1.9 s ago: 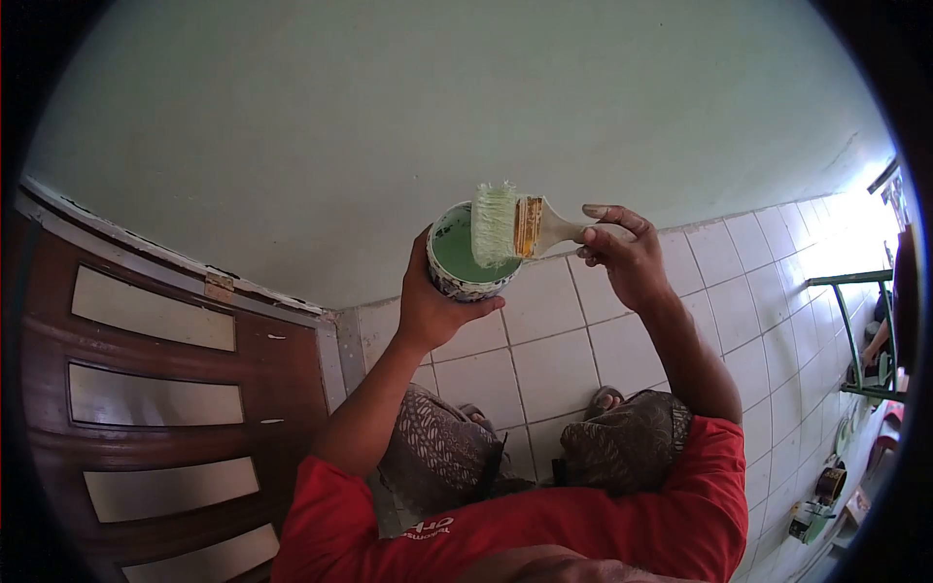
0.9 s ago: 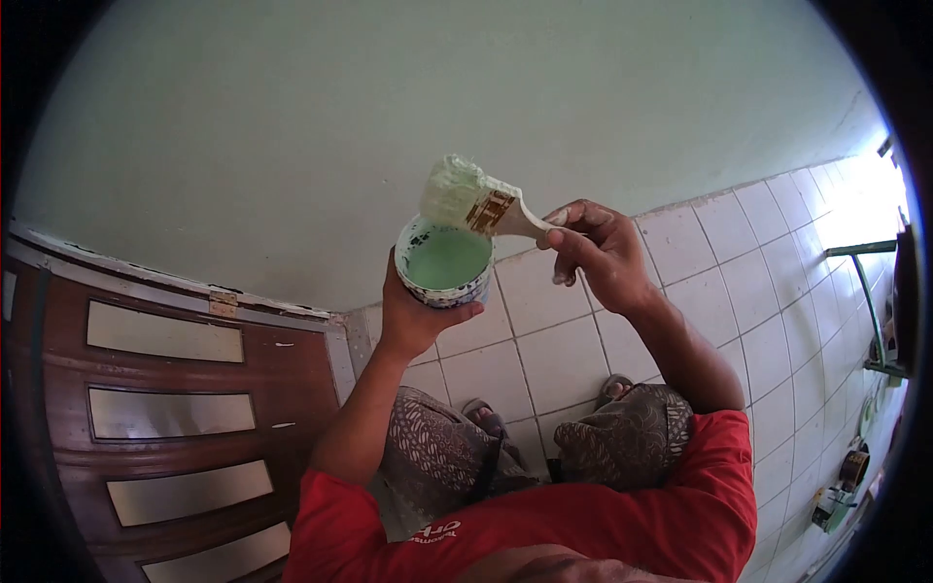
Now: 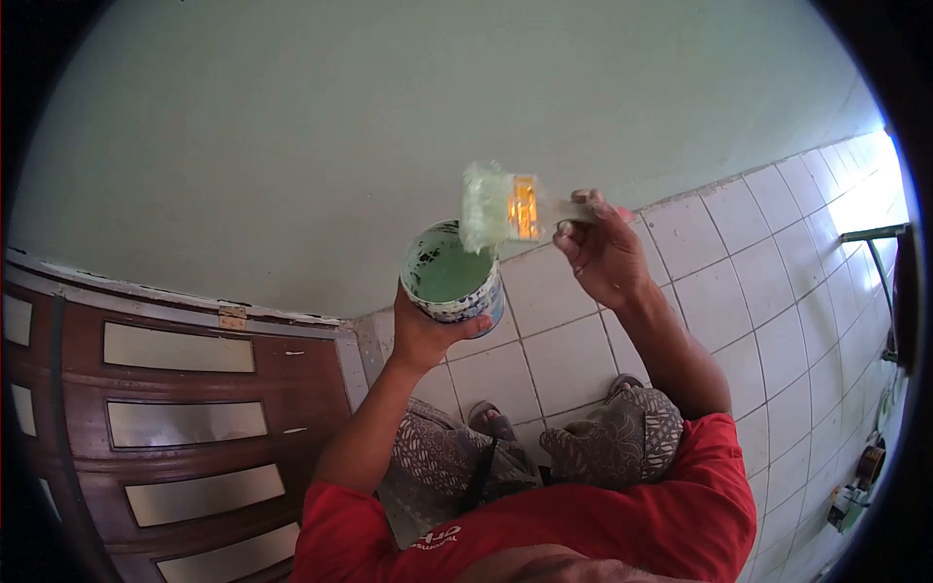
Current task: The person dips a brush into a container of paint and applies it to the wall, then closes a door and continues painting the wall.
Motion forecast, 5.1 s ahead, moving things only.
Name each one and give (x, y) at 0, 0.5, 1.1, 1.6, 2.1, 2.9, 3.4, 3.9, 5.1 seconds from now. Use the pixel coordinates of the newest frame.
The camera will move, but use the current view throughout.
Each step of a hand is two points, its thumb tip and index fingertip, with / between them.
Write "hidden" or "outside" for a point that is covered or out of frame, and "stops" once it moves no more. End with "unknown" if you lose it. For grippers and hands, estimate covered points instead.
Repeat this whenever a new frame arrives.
small paint bucket: (453, 278) (374, 303) (373, 290) (378, 293) (383, 292) (384, 294) (380, 294) (393, 292) (388, 292)
paintbrush: (536, 210) (566, 148) (687, 136) (475, 209) (572, 181) (584, 191) (583, 197) (490, 241) (571, 211)
left hand: (486, 322)/(451, 263) (410, 341)/(370, 289) (403, 322)/(362, 276) (407, 324)/(361, 274) (411, 327)/(368, 275) (412, 331)/(370, 280) (406, 327)/(366, 279) (422, 329)/(379, 277) (412, 328)/(369, 277)
right hand: (595, 197)/(580, 196) (560, 187)/(565, 169) (681, 147)/(688, 138) (500, 233)/(497, 221) (568, 212)/(570, 206) (574, 218)/(577, 214) (586, 221)/(589, 214) (495, 268)/(494, 261) (576, 237)/(579, 232)

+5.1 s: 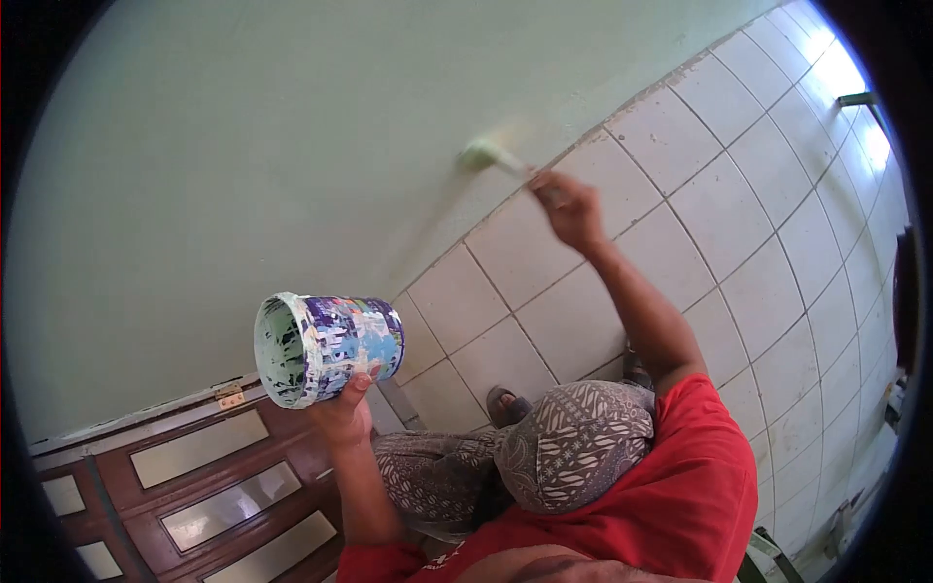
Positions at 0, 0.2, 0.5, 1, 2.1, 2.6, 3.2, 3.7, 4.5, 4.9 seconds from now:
paintbrush: (512, 165) (618, 119) (459, 220) (640, 123) (533, 161) (601, 170) (546, 141) (678, 73) (674, 65) (446, 226)
left hand: (360, 377)/(308, 335) (355, 378)/(303, 336) (362, 378)/(309, 333) (358, 377)/(304, 336) (356, 378)/(299, 332) (353, 379)/(298, 335) (362, 372)/(298, 328) (364, 387)/(292, 337) stops
right hand: (528, 193)/(529, 185) (611, 141)/(615, 139) (472, 253)/(467, 249) (631, 145)/(633, 141) (535, 191)/(537, 185) (619, 182)/(626, 186) (543, 164)/(552, 150) (676, 83)/(677, 75) (665, 79)/(671, 72) (472, 245)/(466, 234)

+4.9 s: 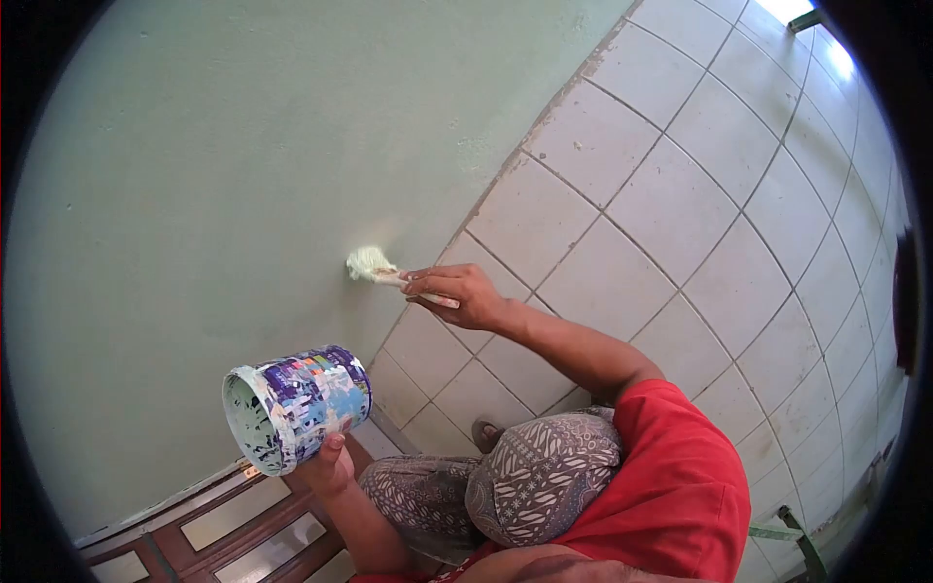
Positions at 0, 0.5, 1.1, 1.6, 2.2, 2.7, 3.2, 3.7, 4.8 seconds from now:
small paint bucket: (296, 407) (292, 412) (313, 375) (301, 385) (304, 391) (308, 390) (309, 393) (319, 354) (323, 360)
paintbrush: (395, 278) (532, 66) (387, 242) (416, 28) (312, 226) (356, 241) (530, 64) (325, 230) (306, 407)
left hand: (331, 437)/(270, 402) (331, 441)/(274, 402) (352, 406)/(319, 367) (343, 419)/(302, 374) (342, 420)/(308, 384) (348, 420)/(312, 382) (346, 422)/(316, 387) (358, 382)/(298, 339) (369, 368)/(267, 345)
right hand: (424, 292)/(415, 283) (536, 93)/(538, 81) (415, 249)/(435, 234) (423, 56)/(429, 41) (347, 227)/(338, 229) (379, 269)/(367, 261) (536, 82)/(535, 73) (343, 237)/(350, 219) (335, 424)/(318, 427)

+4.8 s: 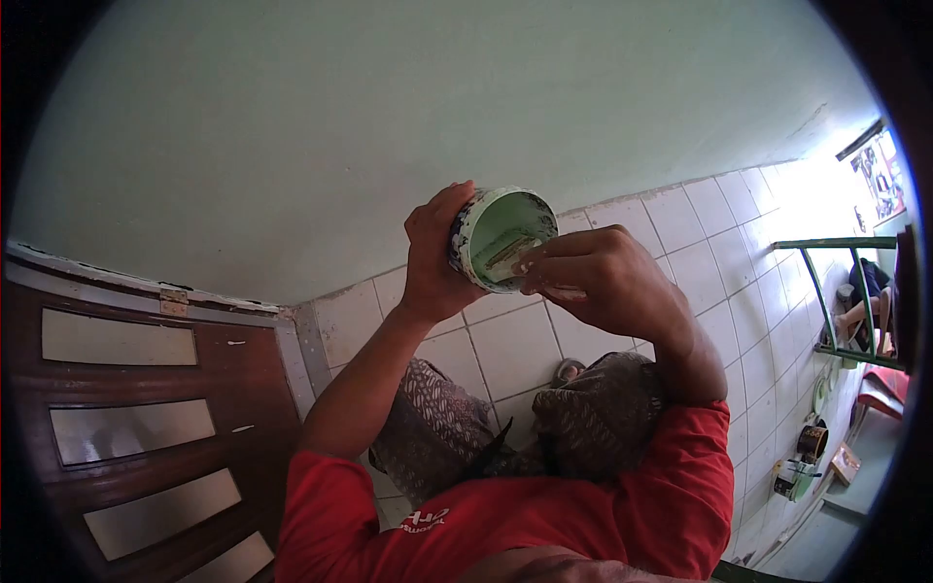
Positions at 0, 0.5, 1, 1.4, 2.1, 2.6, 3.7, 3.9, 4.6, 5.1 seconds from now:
small paint bucket: (501, 240) (499, 239) (482, 226) (452, 225) (401, 257) (341, 274) (381, 251) (379, 246) (384, 251) (370, 256)
paintbrush: (516, 262) (518, 263) (536, 237) (538, 232) (458, 253) (413, 213) outside outside outside outside
left hand: (512, 273)/(470, 191) (511, 271)/(464, 190) (509, 275)/(467, 191) (492, 276)/(428, 197) (441, 305)/(370, 222) (388, 323)/(302, 247) (418, 301)/(363, 229) (417, 295)/(364, 226) (418, 302)/(367, 230) (411, 307)/(352, 234)
right hand: (541, 289)/(534, 282) (546, 288)/(540, 279) (540, 263)/(553, 238) (542, 267)/(564, 227) (489, 272)/(495, 241) (446, 222)/(465, 208) outside outside outside outside

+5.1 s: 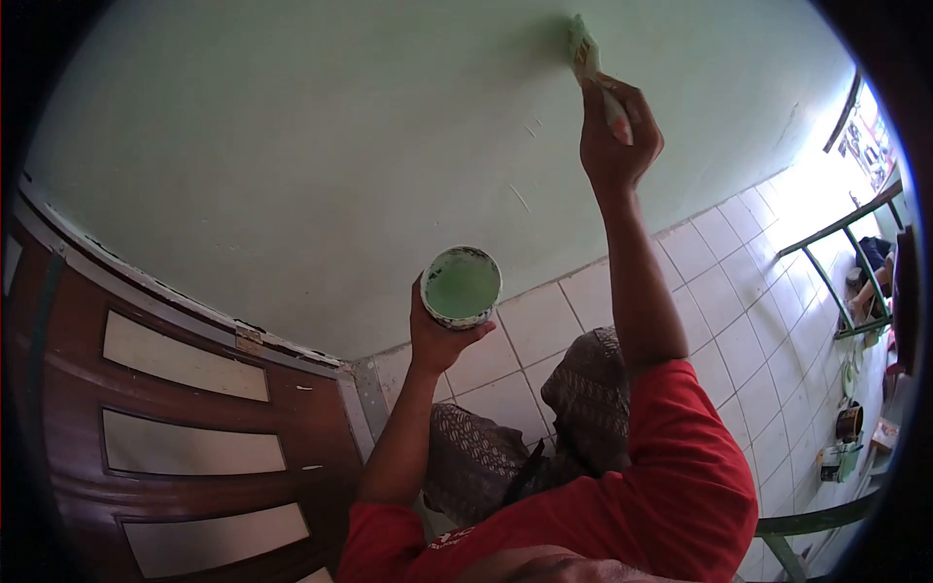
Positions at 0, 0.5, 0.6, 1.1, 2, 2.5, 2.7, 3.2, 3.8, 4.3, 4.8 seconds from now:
small paint bucket: (461, 289) (439, 287) (438, 290) (400, 304) (352, 341) (358, 350) (365, 347) (389, 339) (388, 340) (368, 347) (336, 351)
paintbrush: (595, 76) (455, 152) (486, 121) (597, 130) (563, 203) (554, 226) (645, 208) (458, 290) (552, 261) (558, 270) (483, 285)
left hand: (494, 326)/(445, 272) (473, 318)/(427, 276) (472, 321)/(425, 279) (444, 322)/(389, 293) (389, 348)/(338, 330) (390, 362)/(348, 339) (398, 363)/(354, 336) (427, 357)/(374, 326) (422, 359)/(365, 325) (400, 360)/(343, 335) (377, 359)/(331, 343)
right hand: (598, 85)/(607, 83) (470, 160)/(489, 156) (500, 128)/(514, 130) (593, 152)/(603, 154) (561, 218)/(564, 214) (561, 237)/(563, 231) (639, 213)/(643, 212) (474, 303)/(473, 296) (544, 277)/(551, 272) (566, 284)/(566, 276) (495, 297)/(499, 293)

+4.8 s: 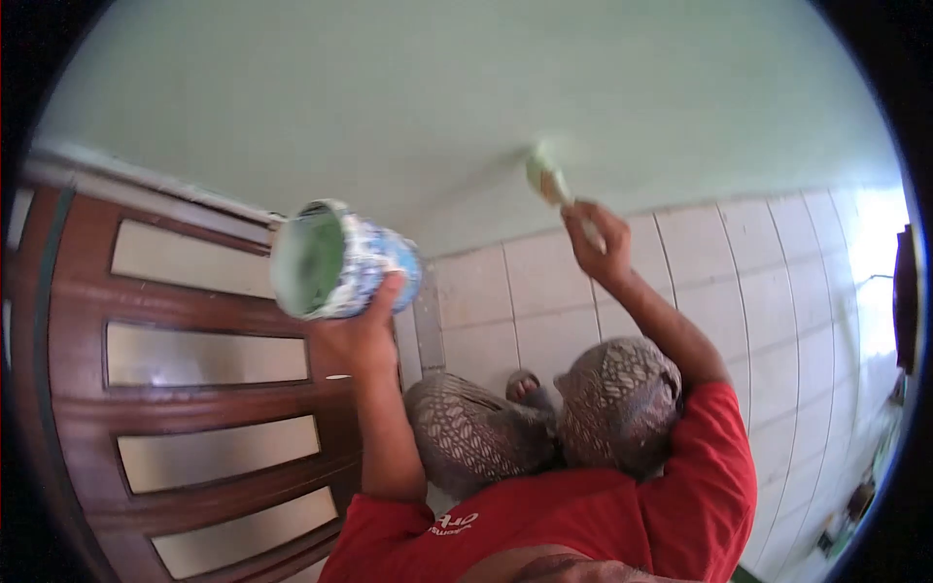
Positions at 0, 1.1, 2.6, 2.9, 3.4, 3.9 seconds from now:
small paint bucket: (343, 264) (436, 196) (454, 219) (479, 217) (456, 226) (465, 241)
paintbrush: (560, 195) hidden hidden hidden hidden (235, 88)
left hand: (395, 279)/(339, 251) (493, 235)/(396, 180) (512, 274)/(421, 199) (526, 276)/(446, 194) (509, 278)/(429, 205) (520, 271)/(450, 195)

